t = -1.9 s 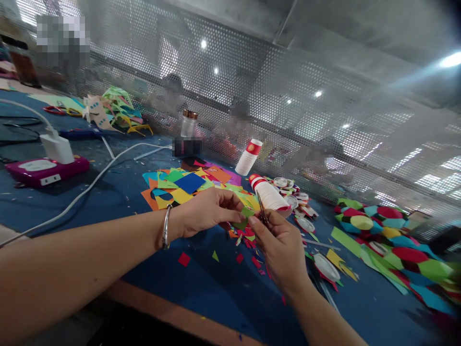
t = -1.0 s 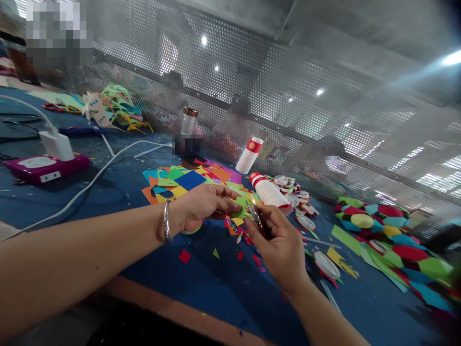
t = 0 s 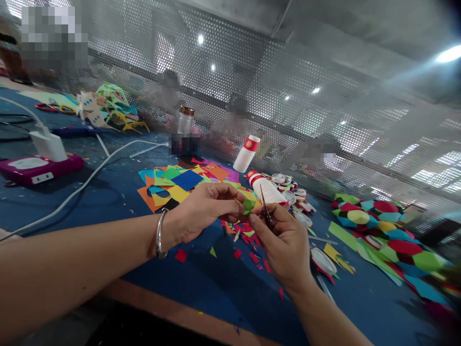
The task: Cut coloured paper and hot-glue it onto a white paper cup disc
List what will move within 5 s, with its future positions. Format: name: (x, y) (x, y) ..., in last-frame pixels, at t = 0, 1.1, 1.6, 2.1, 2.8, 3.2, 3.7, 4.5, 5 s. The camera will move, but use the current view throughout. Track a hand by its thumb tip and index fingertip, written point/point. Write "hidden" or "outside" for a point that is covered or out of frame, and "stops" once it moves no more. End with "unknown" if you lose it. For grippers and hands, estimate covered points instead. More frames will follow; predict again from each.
small metal scissors: (267, 211) (269, 206) (263, 206) (252, 204) (257, 205) (264, 205) (265, 207) (257, 207) (249, 205)
folded light green paper piece: (249, 206) (251, 202) (249, 202) (237, 190) (242, 202) (247, 208) (246, 208) (241, 203) (236, 193)
left hand: (250, 208)/(245, 203) (251, 213)/(242, 197) (250, 207)/(240, 193) (238, 194)/(239, 184) (242, 208)/(234, 189) (247, 213)/(238, 203) (245, 214)/(237, 201) (242, 208)/(238, 199) (240, 199)/(233, 181)

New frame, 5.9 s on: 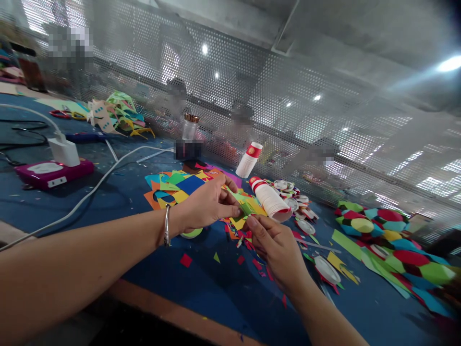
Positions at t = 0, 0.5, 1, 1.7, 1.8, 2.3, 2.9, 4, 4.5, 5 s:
small metal scissors: (250, 215) (249, 217) (246, 220) (239, 232) (237, 233) stops
folded light green paper piece: (241, 204) (241, 207) (238, 213) (232, 224) (230, 225) (225, 226) (226, 216) (229, 220) (230, 223) (226, 225)
left hand: (245, 213)/(236, 192) (244, 214)/(234, 193) (241, 219)/(231, 195) (231, 229)/(220, 206) (230, 230)/(220, 207) (229, 231)/(214, 211) (228, 216)/(209, 205) (232, 224)/(216, 208) stops
right hand: (248, 217)/(252, 237) (247, 218)/(254, 238) (244, 221)/(250, 241) (239, 229)/(241, 250) (238, 229)/(240, 250) (234, 228)/(240, 250) (240, 226)/(239, 245) (238, 227)/(239, 248) stops

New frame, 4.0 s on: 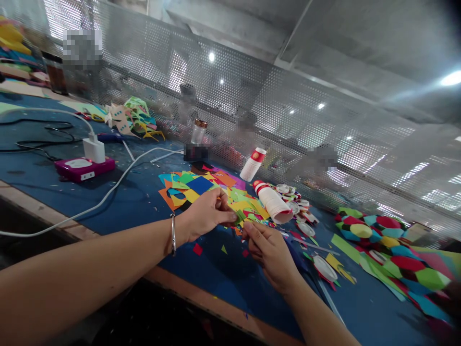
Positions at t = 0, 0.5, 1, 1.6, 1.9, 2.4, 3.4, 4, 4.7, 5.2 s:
folded light green paper piece: (238, 214) (239, 217) (235, 218) (232, 207) (235, 209) (235, 210) (237, 215) stops
left hand: (241, 218)/(226, 204) (241, 218)/(226, 204) (242, 220)/(224, 203) (236, 207)/(221, 196) (237, 209)/(224, 198) (238, 213)/(229, 195) (237, 218)/(226, 198) stops

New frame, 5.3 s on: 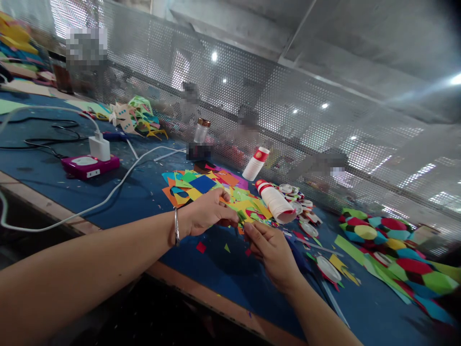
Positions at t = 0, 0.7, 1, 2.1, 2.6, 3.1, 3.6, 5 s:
small metal scissors: (245, 225) (251, 219) (259, 215) (239, 246) (241, 246) (241, 250) (238, 251) (254, 236)
light green paper circle: hidden hidden hidden (209, 219) (221, 203) (210, 206) stops
small light green paper scrap: hidden hidden hidden hidden hidden hidden (240, 206) (240, 188)
left hand: (241, 219)/(231, 200) (238, 220)/(233, 203) (231, 214)/(237, 206) (213, 218)/(204, 209) (221, 199)/(215, 193) (211, 200)/(206, 198) (241, 216)/(241, 210) (242, 193)/(238, 192)
right hand: (245, 222)/(249, 242) (253, 217)/(254, 237) (261, 214)/(259, 231) (233, 248)/(238, 243) (237, 245)/(241, 252) (238, 253)/(242, 253) (241, 257)/(240, 260) (256, 235)/(259, 244)

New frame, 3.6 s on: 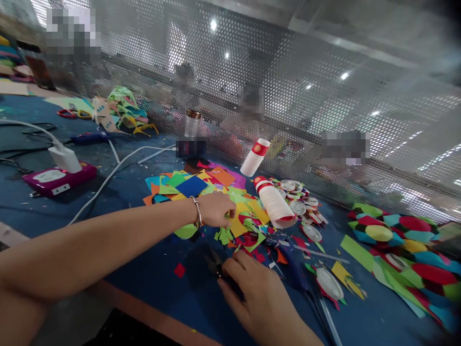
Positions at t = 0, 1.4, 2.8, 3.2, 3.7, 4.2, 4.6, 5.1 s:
small metal scissors: (222, 272) (239, 257) (240, 232) stops
small light green paper scrap: (230, 214) (224, 202) (229, 218) (231, 221) stops
left hand: (230, 227)/(231, 218) (225, 209)/(222, 205) (232, 219)/(227, 217) (233, 220)/(229, 218) stops
right hand: (225, 279)/(224, 281) (242, 257)/(245, 268) (241, 242)/(240, 235) stops

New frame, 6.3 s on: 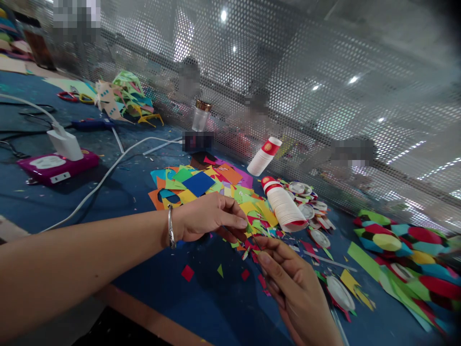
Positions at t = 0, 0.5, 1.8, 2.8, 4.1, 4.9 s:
small metal scissors: (254, 239) (254, 239) (254, 241) (263, 241) (258, 242) (254, 241)
narrow light green paper scrap: hidden hidden hidden (235, 236) (246, 227) (247, 229)
left hand: (251, 225)/(245, 222) (251, 224)/(243, 220) (257, 227)/(245, 222) (234, 239)/(236, 237) (244, 224)/(246, 220) (246, 232)/(245, 225)

